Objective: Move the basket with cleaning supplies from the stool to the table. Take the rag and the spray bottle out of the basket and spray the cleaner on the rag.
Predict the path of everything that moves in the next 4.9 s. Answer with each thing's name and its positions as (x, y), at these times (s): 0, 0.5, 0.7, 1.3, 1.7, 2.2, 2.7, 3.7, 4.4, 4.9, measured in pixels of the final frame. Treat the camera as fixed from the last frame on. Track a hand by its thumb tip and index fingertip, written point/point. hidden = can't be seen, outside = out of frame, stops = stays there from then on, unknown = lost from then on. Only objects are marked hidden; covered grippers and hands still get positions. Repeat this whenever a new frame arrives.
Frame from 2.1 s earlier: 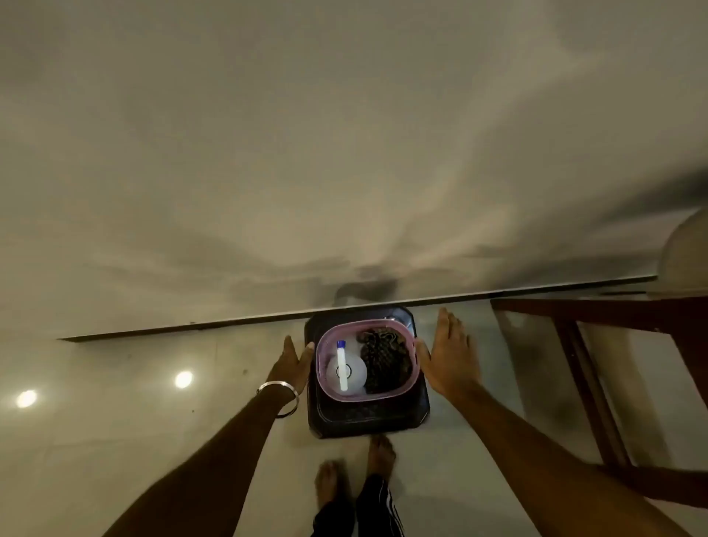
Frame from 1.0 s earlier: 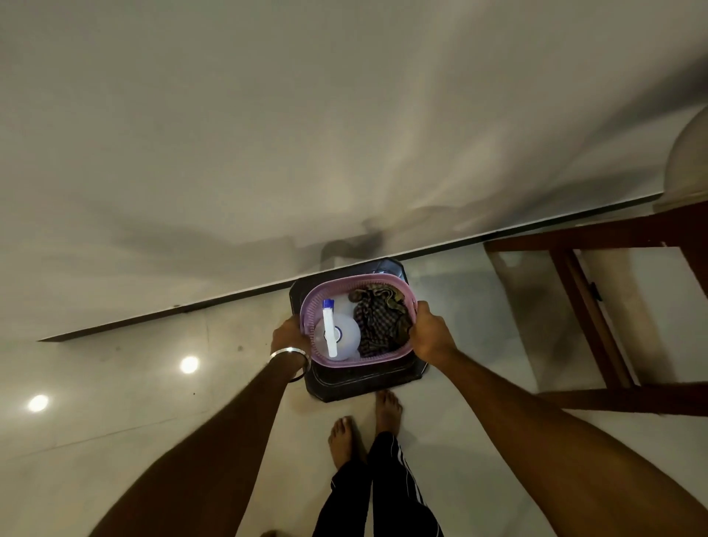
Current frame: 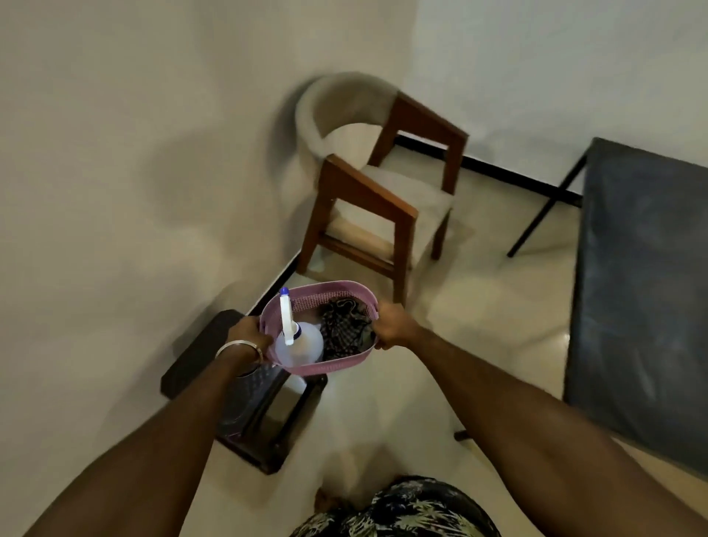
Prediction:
purple plastic basket: (321, 329) (477, 332) (525, 336) (576, 296) (574, 232) (605, 185) (667, 169) outside stops
white spray bottle with blue nozzle: (294, 334) (454, 322) (505, 321) (556, 278) (559, 212) (594, 165) (661, 149) outside outside outside
checkered rag: (345, 327) (502, 340) (551, 345) (597, 307) (593, 243) (622, 194) (683, 178) outside outside outside
left hand: (269, 339)/(268, 335) (425, 311)/(425, 307) (476, 306)/(474, 302) (533, 262)/(530, 256) (542, 200)/(541, 196) (578, 159)/(578, 155) (656, 139)/(651, 140) outside outside outside
right hand: (373, 328)/(371, 334) (528, 343)/(533, 339) (590, 354)/(587, 351) (637, 318)/(640, 322) (627, 255)/(630, 263) (651, 203)/(651, 211) (707, 189)/(704, 198) outside outside outside

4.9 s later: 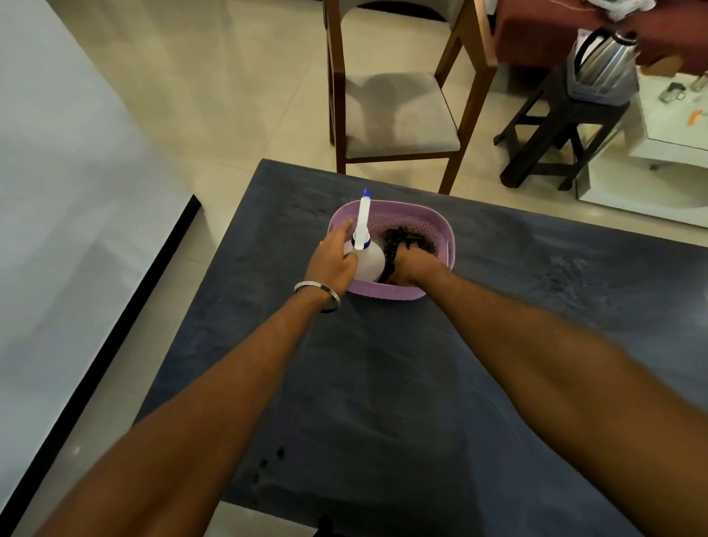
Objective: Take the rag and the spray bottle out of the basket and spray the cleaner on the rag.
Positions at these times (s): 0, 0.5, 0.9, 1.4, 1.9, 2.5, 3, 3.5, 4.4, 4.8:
white spray bottle with blue nozzle: (362, 244) (362, 244) (362, 244) (374, 238) (396, 278) outside outside outside outside outside
checkered rag: (403, 246) (399, 251) (438, 236) (489, 263) (504, 336) (562, 414) (583, 413) (592, 428) (565, 405) (561, 420)
left hand: (353, 250)/(355, 222) (365, 258)/(359, 225) (384, 249)/(360, 201) (394, 223)/(373, 189) (418, 221)/(410, 196) (502, 466)/(524, 452) (543, 496)/(547, 468) (525, 467)/(530, 452) (547, 484)/(523, 510) (510, 461)/(490, 482)
right hand: (384, 283)/(402, 241) (406, 246)/(404, 243) (457, 217)/(435, 214) (510, 250)/(472, 247) (540, 326)/(485, 300) (589, 396)/(563, 393) (615, 397)/(582, 377) (640, 408)/(572, 382) (604, 383)/(561, 374) (604, 405)/(562, 402)

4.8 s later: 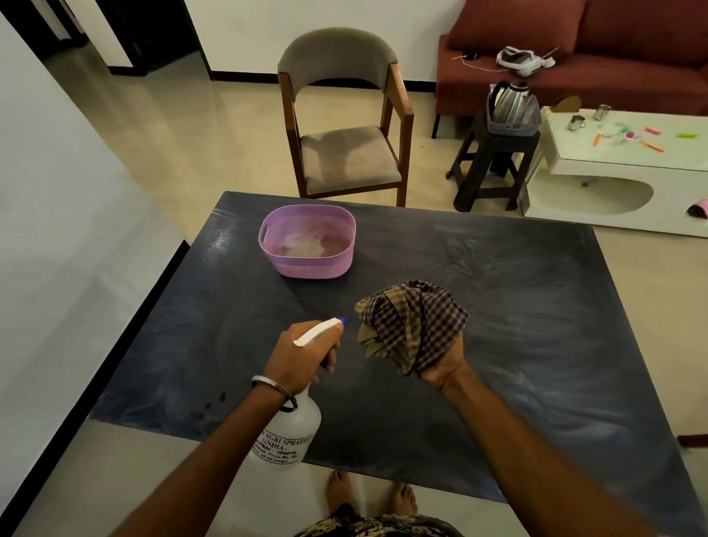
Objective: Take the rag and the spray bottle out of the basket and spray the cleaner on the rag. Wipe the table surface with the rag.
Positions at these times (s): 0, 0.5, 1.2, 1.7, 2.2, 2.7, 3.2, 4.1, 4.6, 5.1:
white spray bottle with blue nozzle: (293, 404) (303, 418) (303, 392) (264, 277) (275, 198) (285, 225) stops
checkered rag: (412, 324) (406, 322) (400, 316) (355, 288) (318, 257) (309, 251) (306, 257) (268, 331) (198, 335) (142, 355)
left hand: (340, 324)/(339, 349) (353, 348)/(353, 359) (338, 322)/(332, 334) (276, 223)/(272, 217) (281, 166)/(271, 144) (296, 207)/(282, 186) (291, 229)/(279, 196) (209, 324)/(210, 310) (128, 333)/(138, 325) (101, 340)/(120, 331)
right hand: (446, 314)/(410, 311) (437, 302)/(397, 296) (441, 296)/(398, 296) (393, 272)/(349, 264) (353, 247)/(313, 233) (342, 244)/(306, 227) (342, 251)/(303, 233) (308, 316)/(259, 308) (222, 313)/(183, 310) (103, 394)/(130, 357)

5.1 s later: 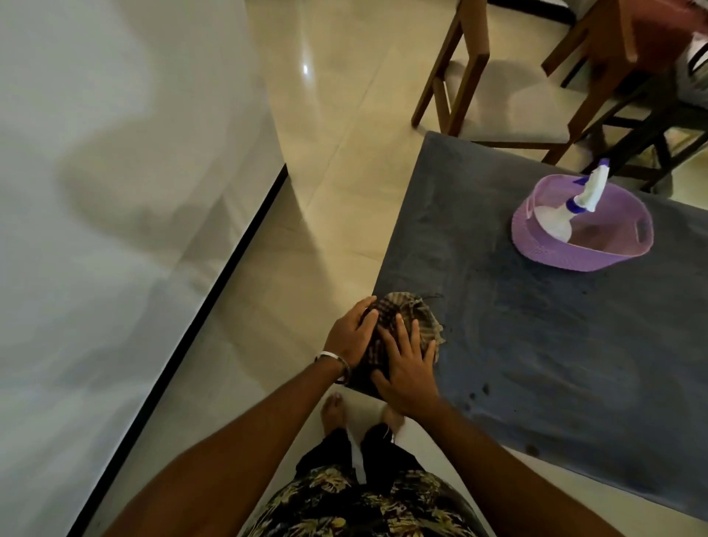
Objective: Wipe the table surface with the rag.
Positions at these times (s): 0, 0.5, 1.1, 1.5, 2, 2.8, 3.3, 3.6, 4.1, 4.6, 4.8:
checkered rag: (405, 330) (411, 274) (415, 287) (386, 336) (508, 385) (487, 310) (371, 356) (383, 306) (375, 332) (416, 205) (410, 235)
left hand: (375, 310)/(375, 297) (358, 293)/(357, 281) (352, 295)/(348, 283) (353, 305)/(348, 294) (360, 311)/(356, 299) (372, 289)/(369, 279) (371, 264)/(363, 262) (361, 269)/(357, 278) (365, 250)/(364, 259) (377, 207)/(374, 211) (378, 210)/(374, 217)
right hand: (375, 368)/(379, 327) (388, 289)/(400, 260) (397, 298)/(410, 271) (346, 361)/(355, 325) (482, 392)/(507, 366) (468, 319)/(484, 293) (351, 393)/(340, 355) (367, 327)/(362, 301) (368, 352)/(352, 321) (400, 213)/(401, 192) (388, 250)/(387, 225)

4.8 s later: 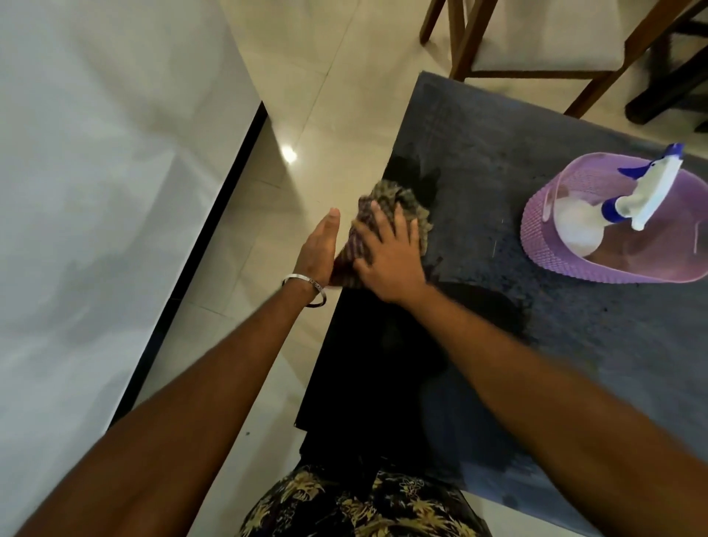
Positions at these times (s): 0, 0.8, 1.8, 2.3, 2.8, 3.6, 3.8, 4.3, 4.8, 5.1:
checkered rag: (385, 235) (402, 182) (483, 116) (415, 205) (447, 173) (460, 236) (452, 269) (391, 353) (539, 415) (404, 419)
left hand: (335, 210)/(337, 210) (372, 149)/(373, 150) (387, 104)/(380, 101) (406, 125)/(396, 122) (400, 157)/(389, 154) (403, 226)/(390, 207) (403, 242)/(389, 221) (393, 294)/(383, 266) (399, 328)/(383, 291) (393, 357)/(372, 308)
right hand: (355, 256)/(356, 219) (370, 202)/(376, 169) (463, 117)/(493, 98) (392, 220)/(404, 181) (419, 195)/(433, 158) (440, 249)/(457, 213) (431, 290)/(447, 250) (348, 375)/(365, 331) (510, 425)/(543, 394) (372, 443)/(388, 395)

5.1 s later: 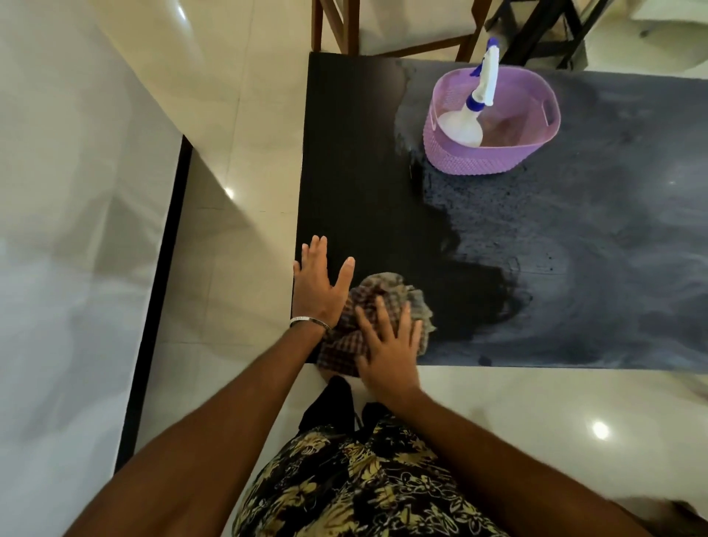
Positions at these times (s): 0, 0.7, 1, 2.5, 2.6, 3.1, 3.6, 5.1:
checkered rag: (378, 322) (560, 347) (540, 337) (508, 293) (498, 310) (600, 235) (477, 280) (549, 313)
left hand: (348, 259)/(322, 236) (401, 314)/(377, 291) (406, 313)/(381, 287) (516, 255)/(483, 238) (521, 250)/(487, 233) (513, 259)/(469, 232) (489, 259)/(451, 234) (527, 271)/(484, 237)
right hand: (358, 351)/(359, 308) (555, 368)/(553, 332) (510, 344)/(533, 315) (479, 333)/(472, 287) (481, 350)/(466, 306) (575, 241)/(589, 219) (469, 314)/(452, 275) (525, 339)/(532, 301)

